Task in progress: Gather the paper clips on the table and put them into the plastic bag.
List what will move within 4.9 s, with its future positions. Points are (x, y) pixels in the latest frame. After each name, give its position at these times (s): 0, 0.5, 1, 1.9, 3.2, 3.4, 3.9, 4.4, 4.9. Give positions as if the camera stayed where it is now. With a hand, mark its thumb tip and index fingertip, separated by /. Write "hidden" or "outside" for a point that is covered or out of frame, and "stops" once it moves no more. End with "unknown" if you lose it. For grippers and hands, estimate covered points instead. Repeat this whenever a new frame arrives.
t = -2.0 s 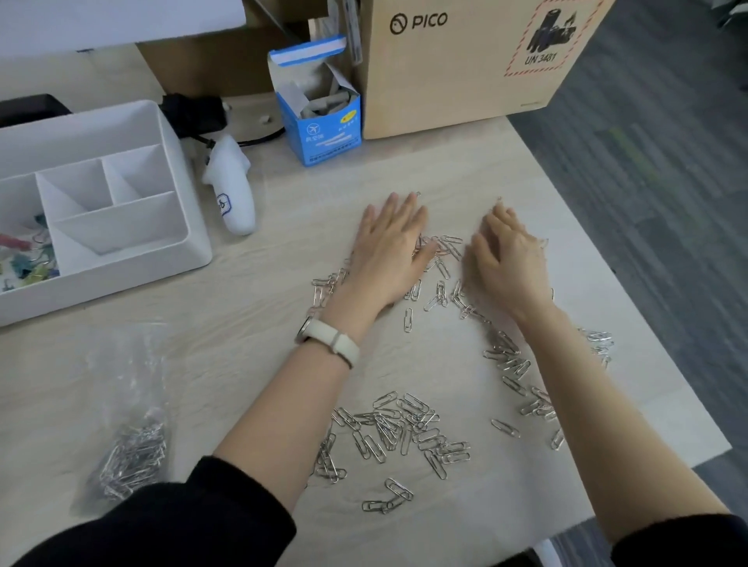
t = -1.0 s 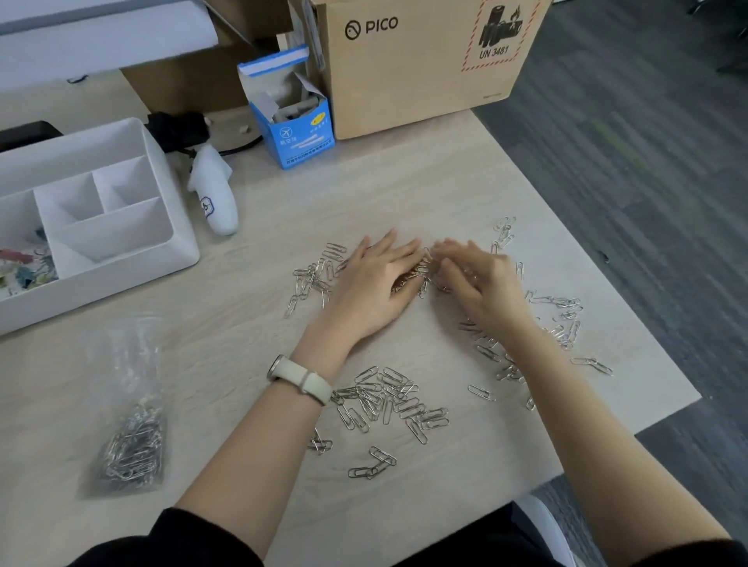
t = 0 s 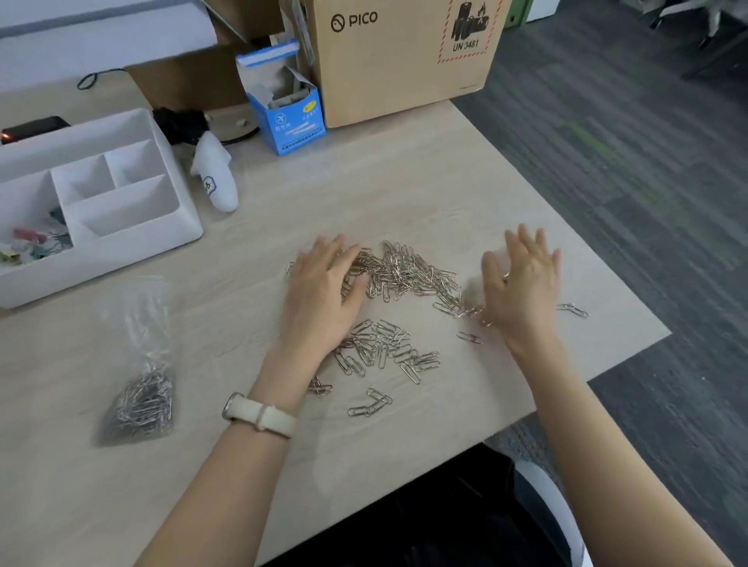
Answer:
bunch of silver paper clips: (397, 281) (376, 295) (391, 300) (415, 298) (411, 277) (426, 278) (458, 281) (439, 288) (418, 292)
left hand: (366, 271)/(357, 239) (330, 306)/(303, 264) (390, 372)/(311, 311) (439, 337)/(417, 257) (419, 283)/(439, 264) (401, 234)/(418, 223) (413, 302)/(408, 280) (391, 336)/(388, 305) (369, 305)/(368, 287)
right hand: (492, 252)/(508, 233) (417, 288)/(425, 260) (489, 297)/(513, 281) (451, 268)/(435, 256) (409, 254)/(392, 249) (424, 253)/(400, 250) (453, 259)/(432, 250) (436, 267)/(412, 259) (413, 273)/(387, 265)

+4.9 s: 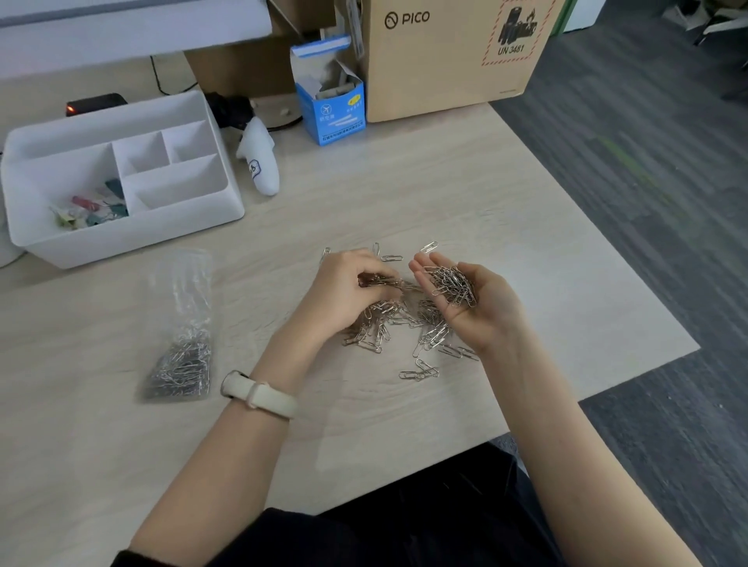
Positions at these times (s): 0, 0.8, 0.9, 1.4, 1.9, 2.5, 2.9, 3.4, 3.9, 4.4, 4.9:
clear plastic bag: (180, 333) (180, 333) (180, 333) (180, 333) (208, 353) (243, 349) (233, 354) (215, 354) (192, 343) (194, 315) (222, 332)
bunch of silver paper clips: (450, 285) (397, 271) (392, 269) (347, 274) (318, 266) (322, 297) (302, 299) (265, 299) (408, 327) stops
left hand: (402, 294)/(402, 277) (400, 281)/(416, 254) (388, 270)/(402, 243) (171, 246)/(173, 225) (244, 274)/(252, 279) (282, 295)/(288, 299) (273, 296)/(279, 301) (245, 293)/(254, 296) (200, 269)/(205, 272) (133, 248)/(133, 251) (164, 259)/(160, 244)
right hand: (447, 266)/(423, 257) (396, 255)/(377, 247) (387, 252)/(367, 245) (341, 257)/(314, 253) (309, 250)/(281, 246) (305, 278)/(274, 289) (280, 279)/(260, 291) (253, 231)/(236, 297) (242, 237)/(221, 256) (203, 277)/(172, 316) (320, 260)/(315, 247)

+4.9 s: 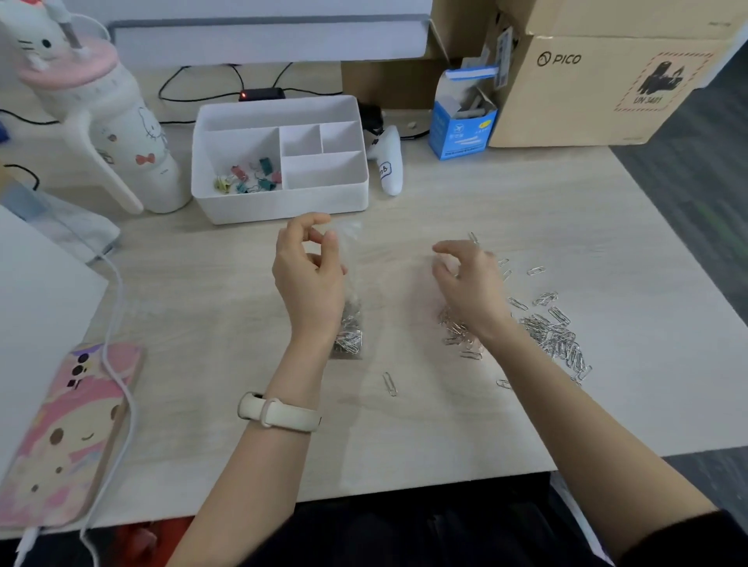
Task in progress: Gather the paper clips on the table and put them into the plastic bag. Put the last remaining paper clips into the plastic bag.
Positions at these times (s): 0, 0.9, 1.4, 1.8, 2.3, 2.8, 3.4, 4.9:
bunch of silver paper clips: (543, 337) (506, 322) (538, 345) (534, 357) (536, 352) (537, 333) (548, 308) (608, 303)
left hand: (327, 229)/(329, 217) (488, 300)/(487, 270) (484, 335)/(479, 297) (394, 371)/(397, 354) (476, 354)/(477, 343) (547, 370)/(506, 292) (533, 322)/(513, 302) (552, 330)/(518, 270)
right hand: (439, 260)/(434, 248) (520, 292)/(517, 278) (546, 331)/(541, 314) (521, 380)/(572, 338) (514, 350)/(522, 331) (539, 330)/(526, 314) (555, 292)/(535, 280) (577, 286)/(558, 273)

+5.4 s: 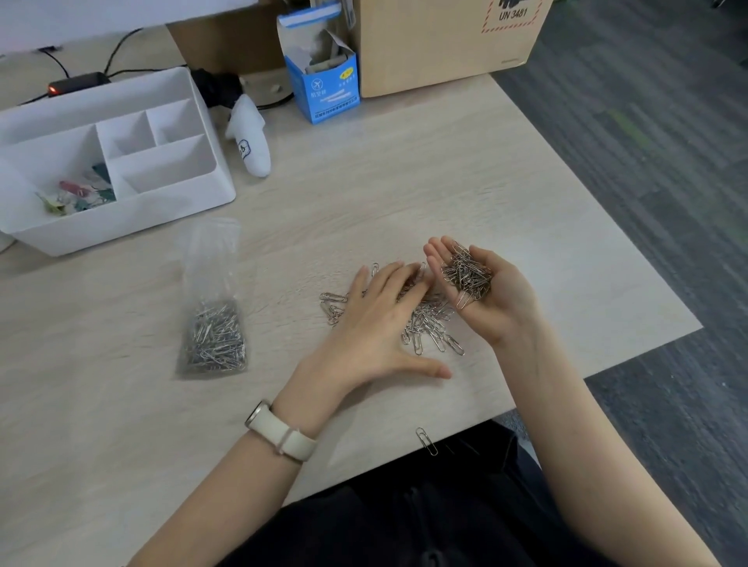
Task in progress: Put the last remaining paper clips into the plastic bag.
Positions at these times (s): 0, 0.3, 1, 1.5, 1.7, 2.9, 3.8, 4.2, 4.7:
clear plastic bag: (213, 306) (213, 306) (213, 306) (213, 306) (213, 306) (223, 331) (235, 338) (232, 334) (228, 331)
bunch of silver paper clips: (466, 274) (467, 277) (473, 279) (462, 283) (449, 285) (335, 236) (320, 279) (301, 272) (289, 268)
left hand: (456, 376)/(432, 268) (434, 437)/(434, 282) (459, 328)/(440, 281) (399, 295)/(402, 282) (395, 283)/(401, 268) (263, 264)/(268, 257) (284, 283)/(285, 281) (267, 275)/(268, 273) (262, 277)/(258, 275)
right hand: (461, 246)/(437, 239) (462, 250)/(439, 243) (466, 251)/(444, 244) (454, 258)/(431, 250) (440, 260)/(418, 255) (319, 224)/(284, 214) (289, 253)/(254, 282) (278, 208)/(257, 271) (271, 197)/(250, 248)

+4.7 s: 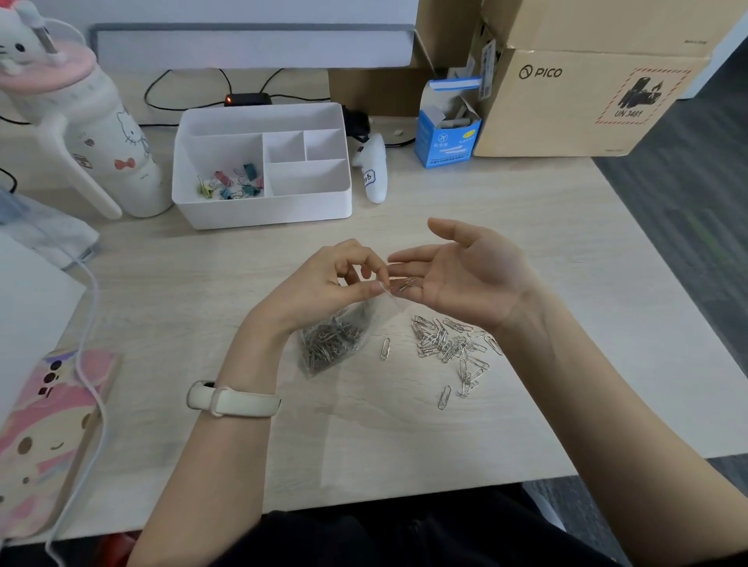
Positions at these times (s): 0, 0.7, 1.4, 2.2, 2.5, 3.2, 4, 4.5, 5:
clear plastic bag: (341, 327) (354, 279) (334, 321) (326, 310) stops
bunch of silver paper clips: (404, 286) (432, 344) (432, 344) (457, 358) (462, 362) (474, 363) (499, 330) (528, 340) (541, 351)
left hand: (389, 288)/(391, 285) (347, 229)/(352, 228) (330, 266)/(331, 236) (469, 391)/(442, 308) (480, 403)/(458, 329) (492, 388)/(474, 332) (503, 348)/(501, 334) (533, 322)/(539, 305) (490, 406)/(483, 329)
right hand: (420, 225)/(381, 262) (373, 265)/(360, 238) (411, 293)/(400, 279) (510, 333)/(509, 321) (490, 357)/(480, 344) (507, 328)/(489, 311) (504, 313)/(484, 309) (509, 304)/(501, 298) (520, 318)/(507, 309)

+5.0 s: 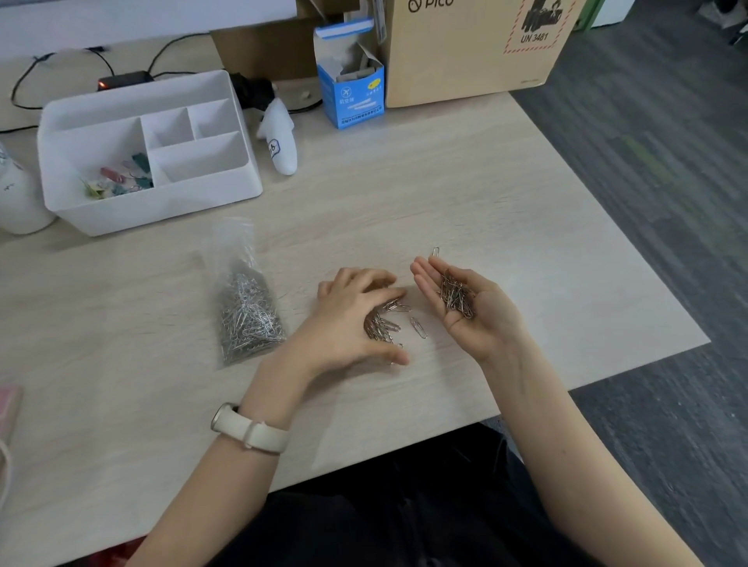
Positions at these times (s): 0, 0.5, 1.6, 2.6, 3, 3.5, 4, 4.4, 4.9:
bunch of silver paper clips: (456, 297) (450, 299) (442, 297) (460, 299) (460, 297) (456, 295) (465, 289) (494, 289) (485, 301)
left hand: (414, 362)/(409, 286) (392, 321)/(384, 306) (399, 280)/(401, 275) (412, 319)/(403, 303) (404, 308)/(397, 304) (413, 281)/(412, 280) (473, 257)/(478, 254) (442, 268)/(437, 262) (453, 345)/(436, 300)
right hand: (440, 268)/(424, 261) (436, 271)/(418, 263) (428, 271)/(411, 264) (448, 271)/(429, 261) (450, 270)/(430, 261) (444, 270)/(425, 262) (451, 259)/(444, 251) (482, 263)/(465, 253) (473, 274)/(456, 263)

